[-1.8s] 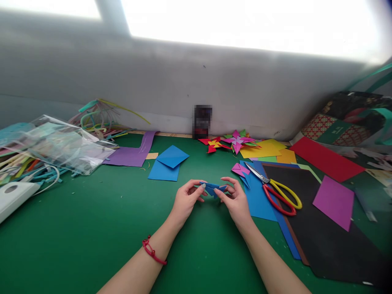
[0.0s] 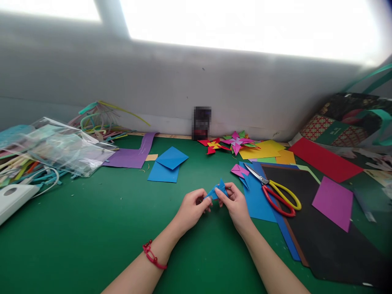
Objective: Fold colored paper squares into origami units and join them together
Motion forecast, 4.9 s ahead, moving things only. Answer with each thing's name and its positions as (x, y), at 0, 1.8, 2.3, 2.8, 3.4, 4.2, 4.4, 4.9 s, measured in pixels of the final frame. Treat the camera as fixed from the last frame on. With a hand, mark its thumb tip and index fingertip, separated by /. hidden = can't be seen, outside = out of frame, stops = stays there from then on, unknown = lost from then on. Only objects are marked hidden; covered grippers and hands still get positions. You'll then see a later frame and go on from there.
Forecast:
folded blue origami unit: (218, 191) (214, 188) (233, 173) (231, 174) (240, 175) (212, 183) (212, 185) (209, 188)
pink origami square with blue point: (239, 171) (239, 171) (239, 171) (239, 171) (235, 171) (211, 197) (208, 196) (204, 197)
right hand: (219, 190)/(220, 189) (219, 189)/(217, 187) (235, 171)/(237, 171) (234, 172)/(236, 173) (243, 173)/(243, 175) (221, 185)/(219, 185) (219, 187)/(217, 187) (216, 190)/(214, 190)

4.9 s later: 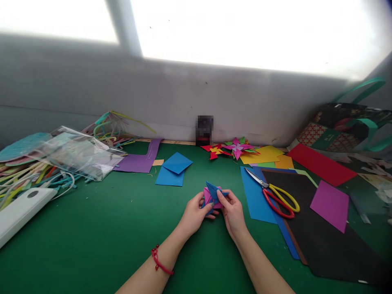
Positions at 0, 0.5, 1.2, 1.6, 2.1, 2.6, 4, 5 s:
folded blue origami unit: (213, 191) (224, 187) (227, 188) (229, 189) (227, 190) (227, 191) (232, 194) (232, 195)
pink origami square with blue point: (209, 198) (208, 191) stops
left hand: (215, 202)/(214, 194) (210, 195)/(208, 189) (209, 195)/(210, 190) (209, 197)/(208, 189) stops
right hand: (220, 193)/(218, 193) (227, 190)/(228, 191) (228, 190)/(229, 185) (230, 191)/(233, 189) (226, 193)/(228, 188) (227, 193)/(227, 188) (232, 200)/(231, 196) (227, 200)/(231, 194)

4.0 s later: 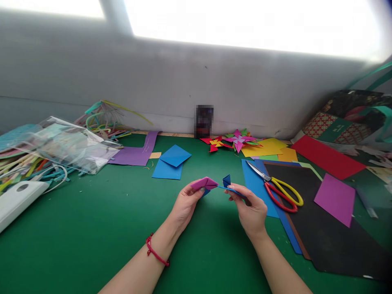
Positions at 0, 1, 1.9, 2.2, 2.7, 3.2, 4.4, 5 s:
folded blue origami unit: (232, 188) (232, 189) (235, 192) (235, 191) (235, 192) (236, 195) (225, 188) (221, 188)
left hand: (204, 189)/(205, 180) (206, 192)/(207, 182) (207, 191)/(207, 182) (208, 193)/(209, 184) (209, 194)/(210, 184) (210, 195)/(211, 186) (209, 192)/(210, 183) (207, 189)/(208, 180)
right hand: (232, 193)/(231, 189) (227, 194)/(231, 188) (229, 195)/(228, 194) (228, 193)/(229, 193) (227, 194)/(227, 193) (229, 196)/(227, 195) (227, 194)/(225, 195) (225, 192)/(222, 192)

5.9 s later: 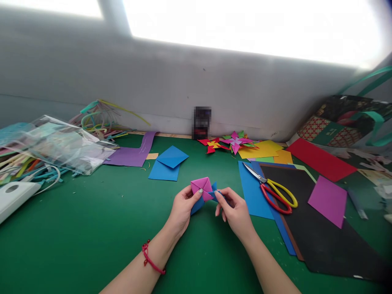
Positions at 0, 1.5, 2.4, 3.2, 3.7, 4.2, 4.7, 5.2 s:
folded blue origami unit: (215, 193) (226, 193) (226, 193) (221, 198) (219, 200) (223, 188) (221, 189) (233, 193)
pink origami square with blue point: (202, 189) (211, 187) (213, 188) (207, 190) (205, 191) (208, 198) (205, 203) (213, 189)
left hand: (202, 189)/(204, 182) (212, 198)/(211, 202) (210, 197)/(209, 204) (211, 197)/(212, 198) (210, 200)/(212, 200) (211, 200)/(215, 195) (202, 197)/(212, 189) (205, 190)/(208, 188)
right hand: (218, 194)/(216, 199) (220, 192)/(218, 197) (220, 193)/(220, 199) (223, 190)/(212, 193) (220, 192)/(213, 203) (238, 184)/(232, 171) (217, 197)/(209, 196) (222, 191)/(219, 187)

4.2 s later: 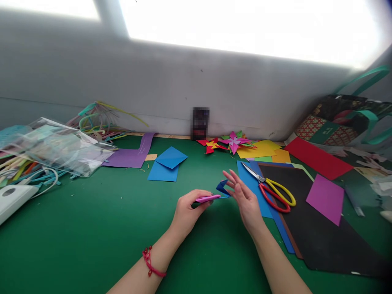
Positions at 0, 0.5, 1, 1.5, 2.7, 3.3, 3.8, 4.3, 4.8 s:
folded blue origami unit: (222, 188) (220, 188) (232, 193) (202, 208) (213, 188) (204, 185) (205, 185) (210, 184) (214, 181)
pink origami square with blue point: (207, 198) (204, 203) (212, 189) (196, 189) (205, 171) (200, 172) stops
left hand: (210, 200)/(214, 195) (202, 197)/(211, 189) (204, 191)/(207, 188) (194, 184)/(197, 182) (206, 172)/(206, 165) (202, 172)/(200, 169) stops
right hand: (236, 184)/(230, 171) (216, 196)/(208, 196) (221, 191)/(218, 187) (230, 189)/(224, 183) (227, 170)/(221, 175) (205, 185)/(206, 183) (208, 181)/(208, 182) (207, 182)/(208, 183) (213, 177)/(214, 178)

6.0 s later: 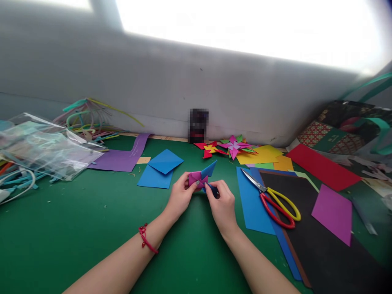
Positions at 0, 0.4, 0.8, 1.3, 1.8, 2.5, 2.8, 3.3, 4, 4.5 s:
folded blue origami unit: (212, 191) (208, 190) (207, 191) (208, 193) (205, 192) (205, 192) (205, 195) (204, 197) (202, 202) (203, 199)
right hand: (210, 186)/(207, 189) (206, 187)/(204, 189) (211, 184)/(210, 187) (211, 184)/(211, 189) (207, 186)/(208, 186) (208, 185)/(209, 189) (205, 186)/(208, 189) (205, 186)/(207, 191) (200, 189)/(205, 194) (203, 188)/(203, 188)

